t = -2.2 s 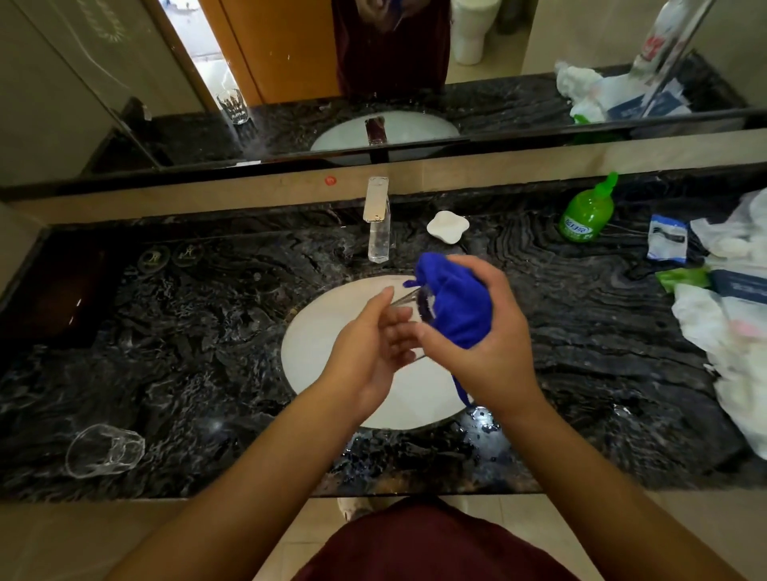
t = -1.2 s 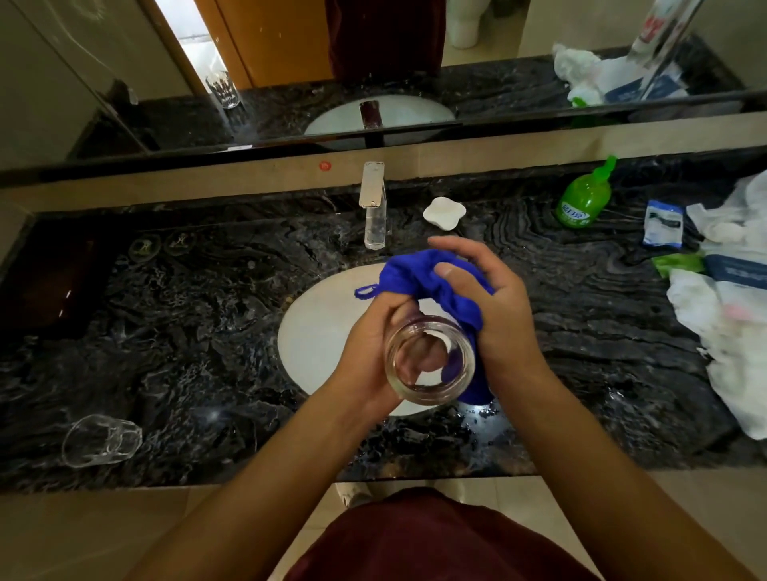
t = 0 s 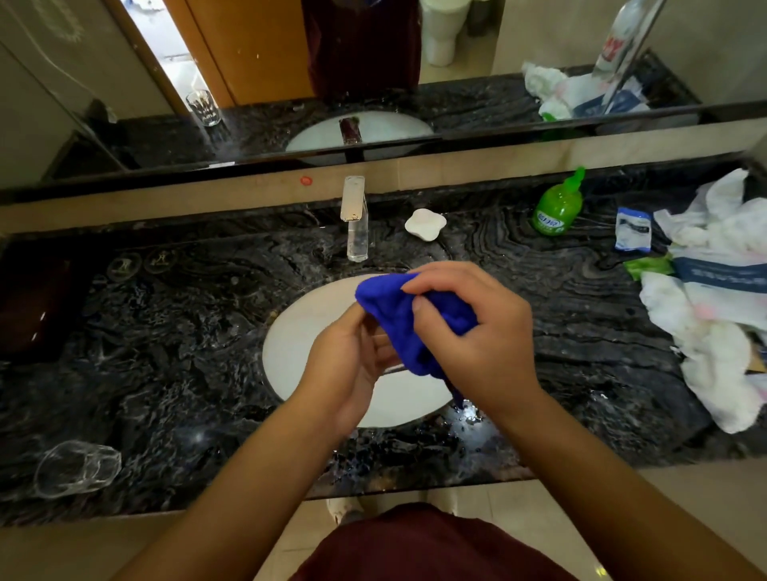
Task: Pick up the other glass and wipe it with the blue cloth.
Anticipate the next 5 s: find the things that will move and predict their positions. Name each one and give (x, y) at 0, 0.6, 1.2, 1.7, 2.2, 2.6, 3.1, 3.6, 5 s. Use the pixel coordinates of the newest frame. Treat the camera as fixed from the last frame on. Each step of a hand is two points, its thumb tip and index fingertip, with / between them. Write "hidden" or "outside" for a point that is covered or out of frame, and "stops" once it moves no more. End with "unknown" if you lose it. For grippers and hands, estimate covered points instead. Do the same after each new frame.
clear drinking glass: (393, 353) (388, 326) (383, 299) (402, 309) (396, 330) (377, 301) (359, 282) (384, 299) (361, 306)
blue cloth: (413, 317) (351, 315) (412, 316) (411, 360) (442, 359) (423, 318) (390, 304) (508, 209) (372, 319)
left hand: (377, 294)/(409, 298) (321, 281)/(395, 292) (366, 289)/(367, 291) (354, 298)/(372, 306) (428, 346)/(411, 287) (391, 287)/(380, 270) (350, 262)/(390, 282) (339, 280)/(381, 292) (311, 270)/(341, 262)
right hand: (424, 301)/(411, 288) (349, 304)/(349, 301) (411, 256)/(389, 255) (409, 298)/(398, 300) (392, 300)/(385, 306) (405, 259)/(393, 269) (398, 281)/(399, 250) (492, 188)/(549, 174) (380, 297)/(371, 316)

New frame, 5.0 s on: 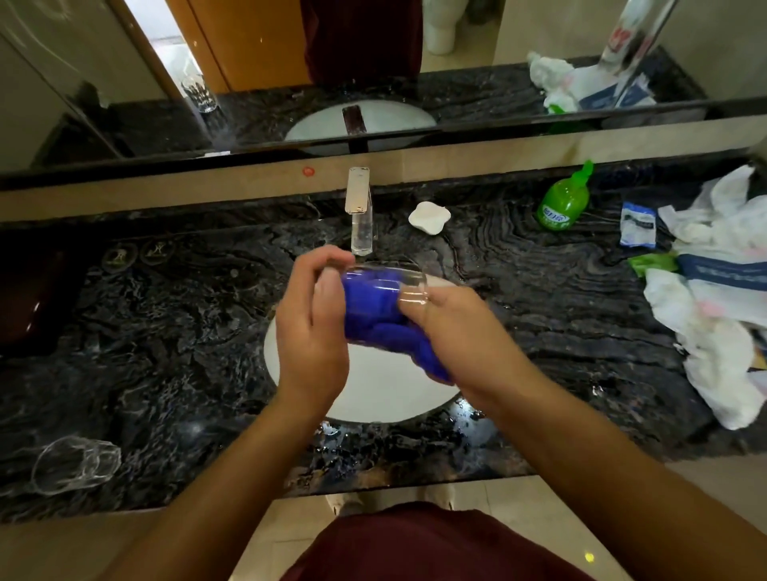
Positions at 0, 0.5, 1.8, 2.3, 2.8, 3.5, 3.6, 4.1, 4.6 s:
clear drinking glass: (379, 304) (366, 299) (336, 286) (360, 295) (313, 283) (247, 313) (192, 309) (204, 395) (164, 454)
blue cloth: (386, 316) (361, 299) (340, 289) (391, 268) (369, 230) (273, 332) (276, 322) (208, 398) (206, 430)
left hand: (327, 267)/(358, 258) (325, 264)/(357, 288) (290, 248)/(323, 263) (304, 248)/(353, 263) (287, 251)/(324, 268) (203, 270)/(230, 270) (139, 277)/(184, 278) (174, 385)/(191, 385) (123, 466)/(132, 451)
right hand: (394, 294)/(383, 313) (388, 301)/(381, 279) (359, 276)/(353, 273) (372, 270)/(383, 219) (392, 248)/(398, 195) (285, 309)/(283, 329) (288, 292)/(284, 307) (167, 442)/(166, 370) (198, 450)/(168, 409)

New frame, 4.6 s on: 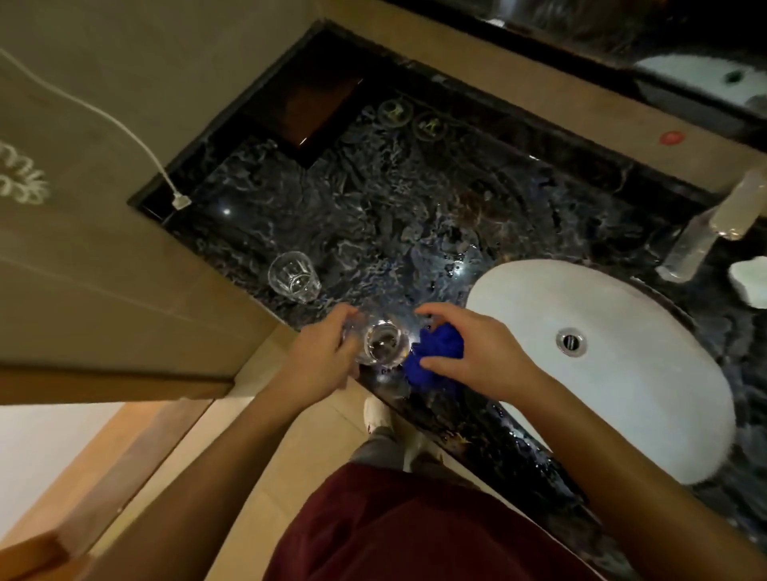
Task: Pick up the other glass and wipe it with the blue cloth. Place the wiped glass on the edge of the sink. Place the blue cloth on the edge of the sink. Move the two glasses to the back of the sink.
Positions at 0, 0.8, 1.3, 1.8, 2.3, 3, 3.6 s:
clear drinking glass: (382, 340) (334, 326) (334, 326) (334, 326) (334, 326) (331, 330) (408, 162)
clear drinking glass: (294, 277) (294, 277) (294, 277) (294, 277) (294, 277) (294, 279) (342, 118)
blue cloth: (434, 353) (421, 300) (364, 274) (406, 255) (407, 271) stops
left hand: (356, 329)/(365, 320) (321, 315)/(311, 311) (371, 217)/(388, 269) (399, 236)/(394, 226) (391, 255)/(385, 239) (293, 305)/(314, 259) (347, 143)/(352, 95)
right hand: (419, 366)/(413, 310) (438, 297)/(427, 259) (388, 304)/(347, 301) (419, 254)/(430, 247) (416, 269)/(445, 272) (319, 357)/(335, 298) (385, 176)/(422, 139)

